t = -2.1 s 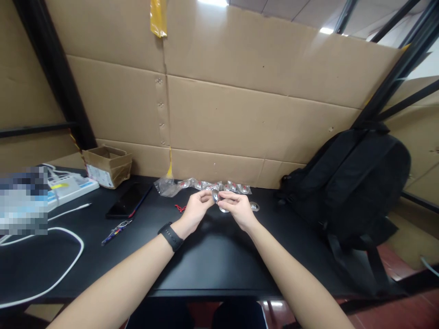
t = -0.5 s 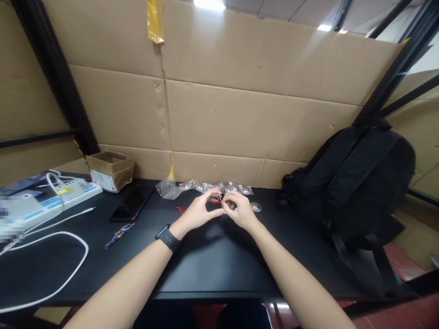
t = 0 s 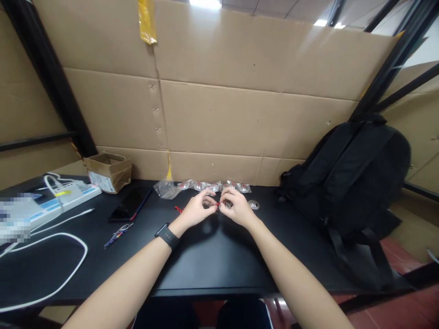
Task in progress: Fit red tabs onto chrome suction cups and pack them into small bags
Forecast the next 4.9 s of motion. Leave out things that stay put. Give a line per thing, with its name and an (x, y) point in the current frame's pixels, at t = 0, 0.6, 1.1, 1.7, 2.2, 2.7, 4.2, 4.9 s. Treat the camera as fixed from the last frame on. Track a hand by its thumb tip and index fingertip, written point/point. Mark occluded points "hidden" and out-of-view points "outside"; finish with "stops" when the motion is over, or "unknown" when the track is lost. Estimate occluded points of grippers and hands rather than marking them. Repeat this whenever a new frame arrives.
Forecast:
chrome suction cup with red tab: (224, 208) (224, 208) (224, 208) (224, 208) (223, 207) (225, 198) (226, 197) (228, 195)
left hand: (217, 208)/(218, 199) (215, 205)/(217, 206) (178, 192)/(180, 189) (215, 210)/(216, 211) (214, 207)/(213, 208) (212, 197)/(212, 197) (193, 190)/(195, 185) (168, 191)/(171, 186)
right hand: (221, 206)/(219, 206) (252, 203)/(249, 196) (254, 211)/(249, 202) (227, 207)/(225, 204) (226, 205)/(224, 206) (227, 196)/(227, 198) (220, 201)/(220, 190) (222, 200)/(223, 191)

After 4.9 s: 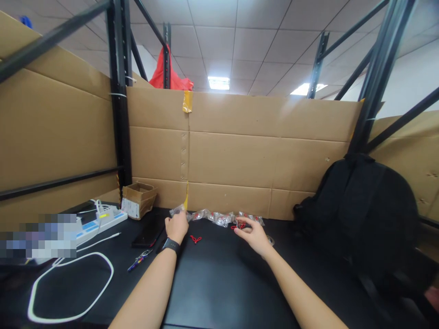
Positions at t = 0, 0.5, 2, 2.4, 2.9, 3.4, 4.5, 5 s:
chrome suction cup: (236, 226) (239, 224) (238, 244) (238, 243) (236, 246) (233, 244) (227, 237) (227, 237)
chrome suction cup with red tab: (241, 225) (243, 223) (241, 240) (242, 239) (241, 241) (238, 240) (235, 237) (234, 236)
small clear plastic bag: (178, 212) (180, 214) hidden (231, 235) (232, 236) (231, 237) (229, 233) (229, 234)
right hand: (235, 230)/(236, 221) (237, 229)/(237, 219) (236, 260)/(235, 241) (237, 254)/(238, 240) (240, 252)/(239, 240) (236, 250)/(238, 241) (231, 244)/(232, 238) (232, 243)/(231, 237)

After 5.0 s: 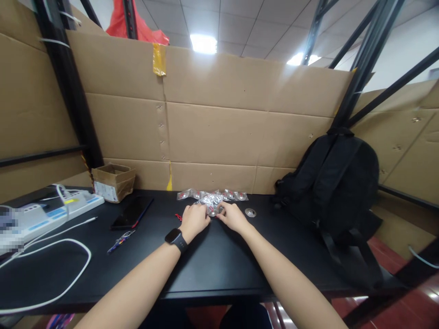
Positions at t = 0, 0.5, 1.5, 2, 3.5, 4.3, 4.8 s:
small clear plastic bag: (213, 209) (214, 208) (214, 209) (218, 218) (212, 216) (206, 207) (197, 193)
left hand: (207, 215)/(206, 216) (207, 212)/(208, 214) (212, 213)/(213, 216) (209, 219)/(215, 216) (202, 214)/(208, 204) (203, 213)/(209, 207) (193, 190)/(191, 183)
right hand: (218, 217)/(217, 212) (212, 215)/(216, 209) (215, 212)/(215, 206) (225, 219)/(222, 209) (218, 214)/(215, 204) (212, 209)/(210, 210) (248, 201)/(244, 198)

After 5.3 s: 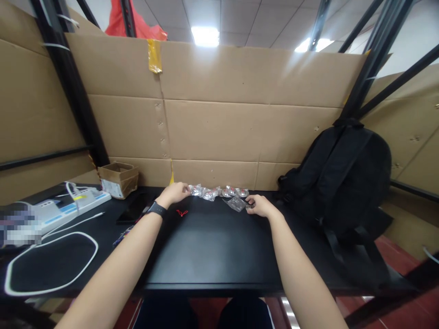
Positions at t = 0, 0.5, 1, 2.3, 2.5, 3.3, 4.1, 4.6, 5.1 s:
chrome suction cup: (250, 207) (251, 207) (254, 193) (214, 197) (214, 198) (211, 199) (213, 198) (213, 204) (213, 206)
red tab: (185, 213) (194, 207) (204, 199) (211, 199) (211, 200) (210, 200) (211, 200) hidden hidden
left hand: (190, 194)/(190, 194) (186, 214)/(186, 213) (206, 202)/(206, 203) (214, 200)/(214, 200) (214, 200)/(213, 200) (213, 200)/(214, 202) (213, 202)/(214, 203) (213, 211)/(216, 201) (212, 212)/(213, 214)
right hand: (249, 213)/(246, 202) (251, 210)/(250, 203) (248, 200)/(249, 192) (213, 206)/(217, 196) (213, 206)/(217, 197) (211, 206)/(212, 200) (215, 203)/(214, 204) (216, 208)/(215, 208) (216, 209)/(215, 210)

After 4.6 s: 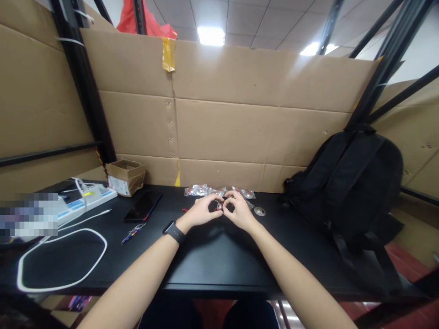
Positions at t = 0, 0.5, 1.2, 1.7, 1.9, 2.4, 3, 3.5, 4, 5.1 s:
chrome suction cup: (222, 205) (221, 207) (224, 226) (226, 234) stops
chrome suction cup: (259, 211) (259, 211) (259, 210) (259, 210) (259, 209) (261, 216) (254, 217) (229, 199) (222, 202) (222, 203)
small clear plastic bag: hidden hidden (231, 210) (226, 214) (222, 206) stops
red tab: (185, 210) (185, 210) (185, 210) (185, 210) (189, 208) (199, 204) (212, 201) (218, 197) (218, 202) hidden
left hand: (222, 211)/(224, 202) (220, 213)/(221, 215) (226, 222)/(227, 222) (217, 218)/(225, 214) (192, 210)/(198, 205) (198, 206)/(198, 207) (213, 202)/(213, 202) (222, 199)/(223, 202) (224, 202)/(225, 204) (225, 205)/(223, 204)
right hand: (224, 209)/(224, 209) (224, 210)/(224, 210) (238, 218)/(234, 211) (246, 207)/(238, 203) (258, 219)/(252, 207) (260, 220)/(254, 208) (260, 227)/(248, 213) (229, 210)/(229, 193) (217, 212)/(221, 196) (216, 213)/(221, 197)

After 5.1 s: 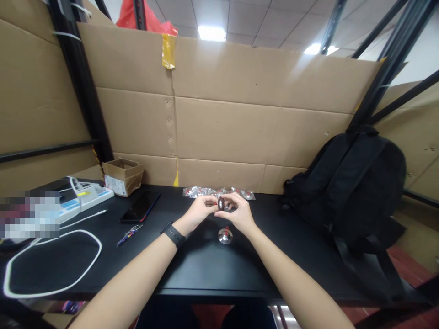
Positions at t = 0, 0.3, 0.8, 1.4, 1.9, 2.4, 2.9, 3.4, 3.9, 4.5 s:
chrome suction cup: (225, 237) (225, 237) (225, 237) (225, 237) (225, 237) (225, 237) (225, 237) (227, 236) (227, 239) (227, 225)
chrome suction cup: (222, 204) (221, 204) (222, 204) (225, 202) (223, 202) (224, 200) (225, 205) (245, 220) (244, 224) (245, 225)
red tab: (227, 229) (227, 229) (227, 229) (227, 229) (227, 229) (227, 229) (227, 229) (230, 230) (229, 234) (228, 220)
red tab: hidden hidden hidden (223, 201) (221, 199) (222, 202) (223, 209) (247, 214) (247, 219) (248, 220)
left hand: (224, 207)/(222, 205) (225, 207)/(225, 203) (225, 206)/(226, 204) (223, 202)/(224, 203) (224, 201)/(225, 203) (220, 198)/(221, 199) (224, 213)/(225, 215) (230, 229)/(231, 226) (230, 232)/(227, 238) (229, 222)/(227, 225)
right hand: (216, 215)/(220, 198) (216, 214)/(221, 197) (216, 213)/(221, 197) (219, 212)/(224, 196) (225, 202)/(222, 198) (226, 202)/(223, 203) (227, 206)/(223, 208) (248, 213)/(247, 215) (246, 227)/(243, 221) (247, 226)/(247, 224)

